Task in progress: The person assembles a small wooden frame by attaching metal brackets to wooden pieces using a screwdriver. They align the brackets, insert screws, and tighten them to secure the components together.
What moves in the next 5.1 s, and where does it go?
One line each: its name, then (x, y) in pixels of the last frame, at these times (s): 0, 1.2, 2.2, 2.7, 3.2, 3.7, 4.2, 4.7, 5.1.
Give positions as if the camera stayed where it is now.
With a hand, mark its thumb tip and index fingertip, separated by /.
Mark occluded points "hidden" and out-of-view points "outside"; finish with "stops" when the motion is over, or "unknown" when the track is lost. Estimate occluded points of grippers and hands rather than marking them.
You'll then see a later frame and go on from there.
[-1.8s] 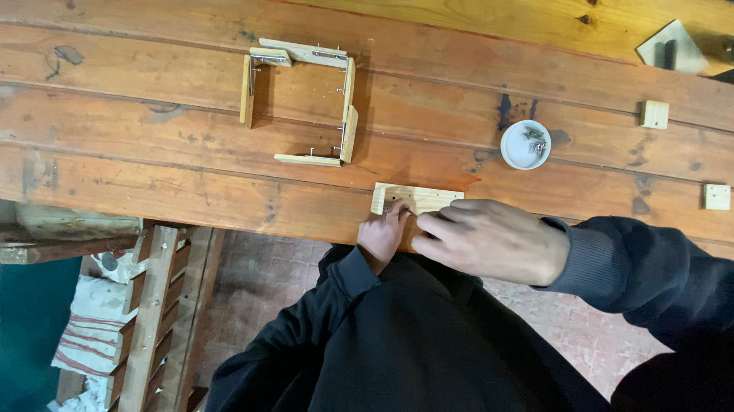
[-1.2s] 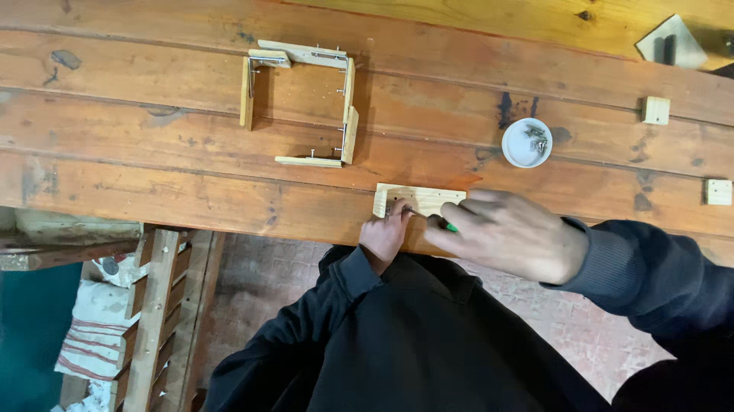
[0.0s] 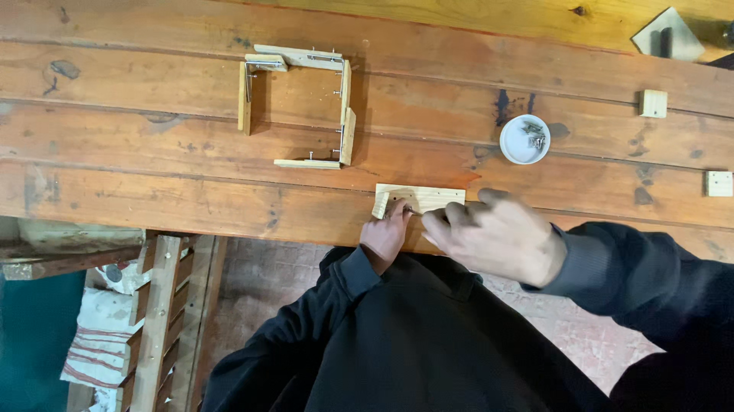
wooden plank with metal bracket and end block: (419, 199) (419, 200) (418, 196) (418, 197) (417, 196) (416, 195) (413, 193) (412, 195) (406, 184)
screwdriver with black and green handle: (424, 216) (429, 217) (418, 211) (419, 218) (429, 211) (427, 212) (430, 211) (420, 217) (446, 198)
left hand: (409, 214)/(405, 200) (410, 213)/(405, 199) (410, 214)/(406, 200) (409, 214)/(407, 201) (399, 233)/(390, 230) (395, 230)/(390, 173) (392, 214)/(394, 189) (391, 215)/(394, 188) (389, 207)/(390, 180)
right hand: (451, 223)/(448, 224) (447, 224)/(445, 226) (443, 224)/(447, 230) (437, 232)/(438, 236) (462, 222)/(451, 215) (468, 218)/(451, 209) (460, 224)/(440, 213) (452, 224)/(435, 227) (503, 191)/(461, 186)

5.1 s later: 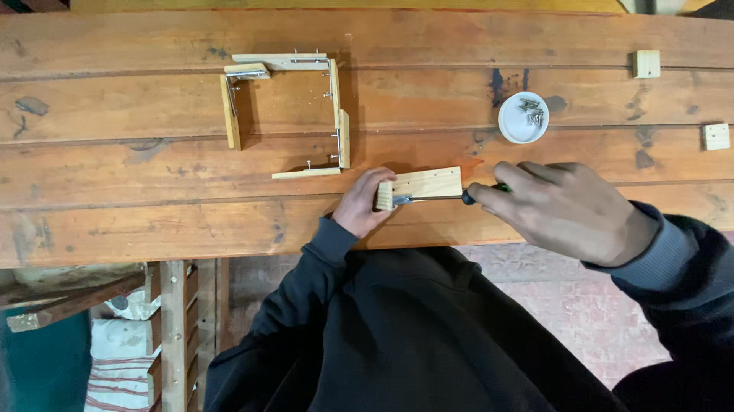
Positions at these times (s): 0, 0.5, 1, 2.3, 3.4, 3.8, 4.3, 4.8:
wooden plank with metal bracket and end block: (419, 187) (419, 179) (422, 176) stops
screwdriver with black and green handle: (463, 197) (460, 212) (453, 234) (455, 238) (451, 240) (456, 241) (457, 231) (457, 231)
right hand: (521, 183)/(477, 184) (487, 218)/(478, 211) (471, 254)/(474, 235) (461, 247)/(484, 264) (485, 262)/(478, 251) (494, 261)/(481, 271) (495, 248)/(482, 253) (505, 246)/(483, 251)

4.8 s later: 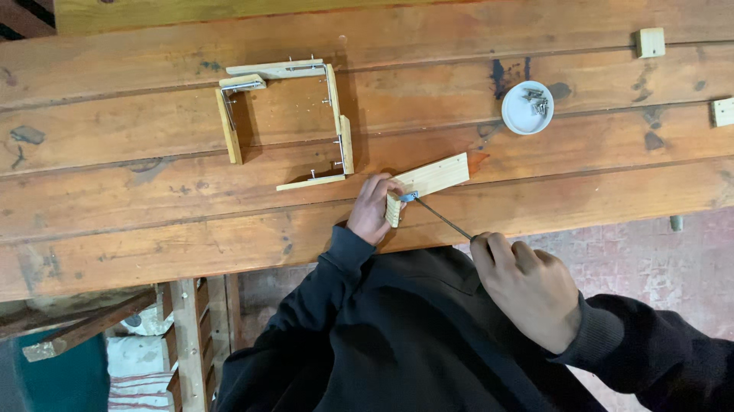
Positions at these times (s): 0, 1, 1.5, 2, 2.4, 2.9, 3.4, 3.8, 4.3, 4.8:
screwdriver with black and green handle: (467, 236) (456, 239) (465, 239) (456, 236) (527, 213) (494, 144) (492, 143) (493, 143) (495, 146) (488, 144)
left hand: (402, 202)/(400, 192) (401, 204)/(402, 192) (400, 206)/(400, 192) (401, 201)/(400, 192) (408, 205)/(401, 189) (392, 218)/(394, 185) (399, 217)/(387, 188) (402, 214)/(387, 187) (398, 213)/(385, 182) (399, 207)/(383, 176)
right hand: (517, 249)/(495, 255) (498, 266)/(489, 261) (505, 256)/(493, 252) (498, 263)/(484, 255) (527, 218)/(551, 226) (503, 165)/(514, 153) (498, 168)/(507, 153) (498, 168)/(507, 153) (498, 171)/(507, 155) (517, 149)/(524, 142)

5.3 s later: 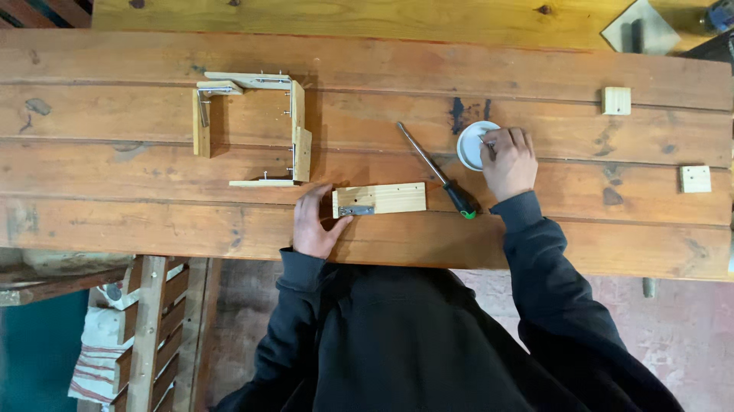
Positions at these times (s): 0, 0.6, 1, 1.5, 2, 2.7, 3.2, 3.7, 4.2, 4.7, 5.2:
wooden plank with metal bracket and end block: (380, 200) (379, 200) (379, 197) (377, 197) (377, 197) (376, 201) (375, 203) (372, 204) (366, 203) (354, 202) (351, 201)
screwdriver with black and green handle: (440, 174) (440, 174) (440, 174) (440, 174) (440, 174) (432, 177) (425, 189) (353, 200) (340, 200) (327, 209) (320, 212)
small metal screw: hidden (409, 190) hidden hidden hidden (347, 215) (347, 215) (347, 215) (347, 215) hidden hidden
left hand: (351, 218)/(330, 187) (345, 220)/(333, 181) (345, 221)/(336, 180) (340, 217)/(333, 180) (343, 218)/(338, 189) (345, 219)/(338, 188) (348, 219)/(338, 192) (347, 222)/(339, 194) (347, 222)/(337, 195) (344, 222)/(345, 190) (341, 223)/(344, 211)
right hand: (484, 146)/(489, 140) (411, 193)/(413, 190) (358, 212)/(363, 207) (368, 215)/(363, 205) (353, 211)/(357, 205) (440, 202)/(462, 186) (458, 198)/(447, 180) (396, 185)/(368, 183) (372, 190)/(357, 188) (359, 195)/(344, 200) (352, 200)/(335, 204)

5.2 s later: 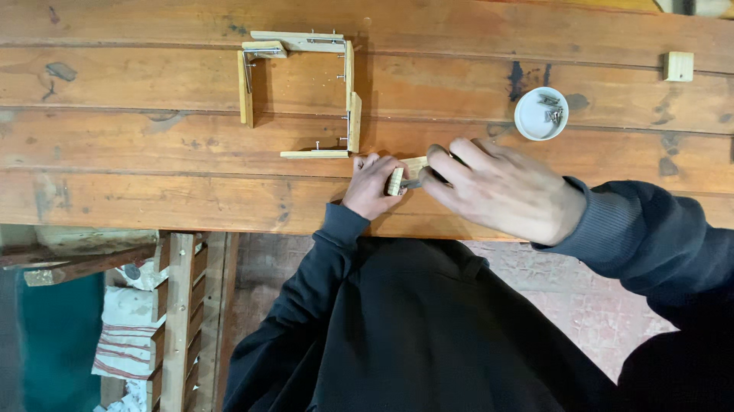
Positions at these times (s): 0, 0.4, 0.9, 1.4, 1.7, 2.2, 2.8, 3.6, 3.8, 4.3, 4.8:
wooden plank with metal bracket and end block: (413, 169) (414, 168) (433, 162) stops
screwdriver with black and green handle: (434, 174) (435, 176) (423, 192) (420, 193) (418, 194) (415, 196) (409, 196) (411, 193) (413, 192) (417, 189) (408, 189)
left hand: (401, 193)/(405, 181) (407, 191)/(400, 176) (402, 190)/(401, 181) (404, 189)/(401, 180) (401, 191)/(399, 177) (394, 196)/(400, 177) (405, 188)/(403, 180) (403, 191)/(400, 166) stops
right hand: (457, 163)/(436, 167) (458, 165)/(439, 170) (441, 185)/(436, 191) (426, 203)/(421, 203) (424, 191)/(433, 199) (428, 195)/(423, 198) (427, 203)/(416, 202) (415, 206)/(412, 204) (422, 203)/(419, 203) (444, 197)/(431, 197) (426, 190)/(426, 205)

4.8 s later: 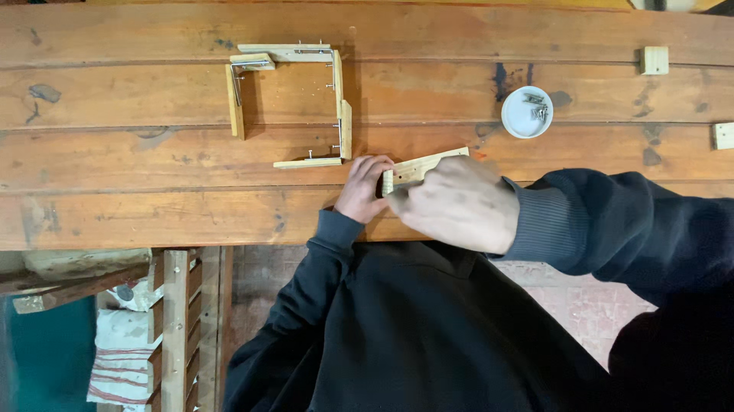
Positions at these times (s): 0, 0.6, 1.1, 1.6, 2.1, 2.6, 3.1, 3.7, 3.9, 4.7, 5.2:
right hand: (419, 193)/(420, 207) (412, 197)/(415, 199) (425, 198)/(422, 202) (447, 196)/(449, 207) (455, 188)/(449, 195) (446, 197)/(438, 203) (439, 188)/(441, 207) (447, 190)/(443, 195) (451, 188)/(449, 197) (418, 196)/(424, 208) (447, 187)/(442, 195)

